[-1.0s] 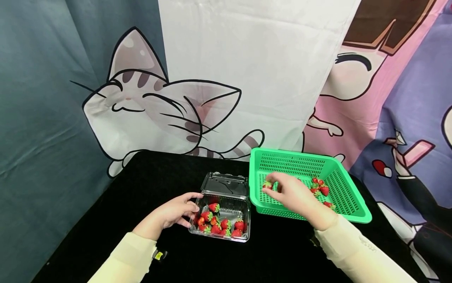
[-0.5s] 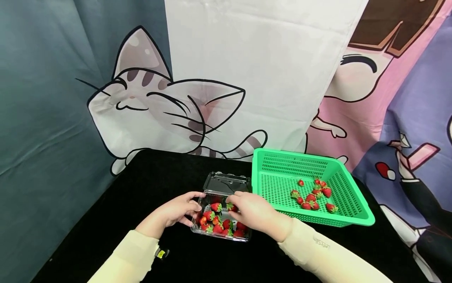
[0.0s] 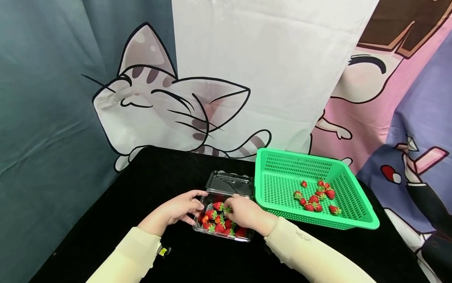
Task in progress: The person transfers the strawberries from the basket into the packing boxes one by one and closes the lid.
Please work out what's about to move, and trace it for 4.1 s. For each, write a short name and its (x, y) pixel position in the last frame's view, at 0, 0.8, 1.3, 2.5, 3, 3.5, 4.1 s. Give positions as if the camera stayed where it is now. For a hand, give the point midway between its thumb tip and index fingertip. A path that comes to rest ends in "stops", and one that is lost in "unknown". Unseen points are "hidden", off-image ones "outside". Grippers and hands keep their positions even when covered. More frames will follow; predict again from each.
large red strawberry: (335, 210) (335, 210) (335, 210) hidden hidden (329, 195) (304, 178)
right hand: (224, 213) (225, 208) (256, 191) unknown

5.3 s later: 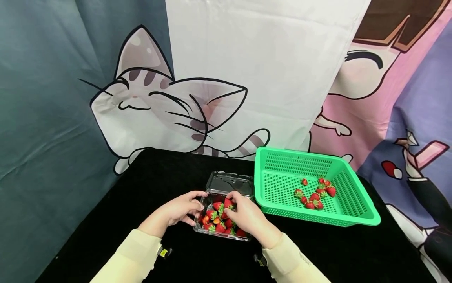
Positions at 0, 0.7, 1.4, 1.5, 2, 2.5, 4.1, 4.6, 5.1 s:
right hand: (225, 206) (225, 208) (225, 208) (226, 208) (225, 210) (223, 210) (295, 185) (302, 183) (299, 192)

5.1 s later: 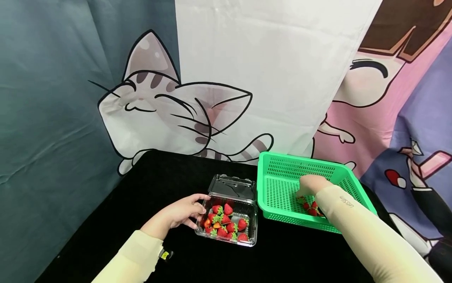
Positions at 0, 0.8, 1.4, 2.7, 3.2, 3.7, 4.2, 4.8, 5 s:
red strawberry with green leaves: (300, 199) (301, 198) (299, 165) (232, 216) stops
right hand: (302, 197) (301, 199) (296, 169) (234, 222) (235, 219) (234, 220) (234, 218) (279, 183) (292, 177)

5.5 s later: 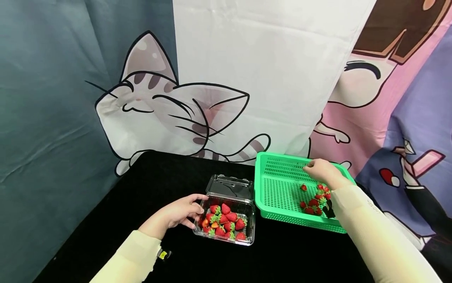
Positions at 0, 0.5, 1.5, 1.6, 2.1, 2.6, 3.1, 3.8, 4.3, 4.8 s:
small red strawberry: (304, 188) (304, 188) (302, 188) (302, 188) (297, 177) (275, 175) (243, 218) stops
right hand: (309, 173) (304, 180) (304, 192) (304, 193) (299, 180) (274, 178) (243, 224) (240, 228) (275, 182) (309, 165)

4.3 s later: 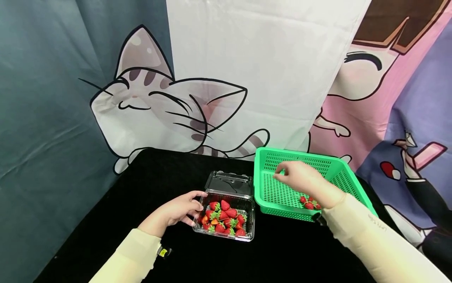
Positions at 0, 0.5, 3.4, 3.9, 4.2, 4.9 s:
small leafy strawberry: (321, 181) (321, 181) hidden (273, 180) (244, 215) (244, 221)
right hand: (274, 178) (309, 160) unknown

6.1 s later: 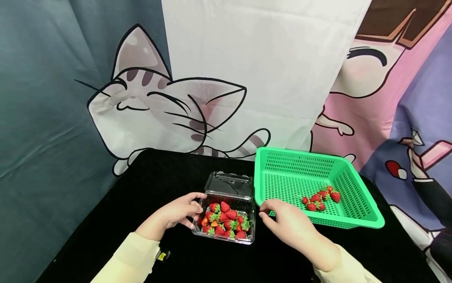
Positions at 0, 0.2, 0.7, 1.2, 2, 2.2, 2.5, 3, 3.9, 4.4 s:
small red strawberry: (305, 200) (305, 200) (305, 200) (305, 200) (305, 200) (305, 200) (304, 200) (303, 190) (264, 193) (241, 213)
right hand: (260, 216) (275, 209) (305, 194) (316, 189) (306, 199) (306, 201) (306, 201) (304, 193) (264, 199) (244, 217)

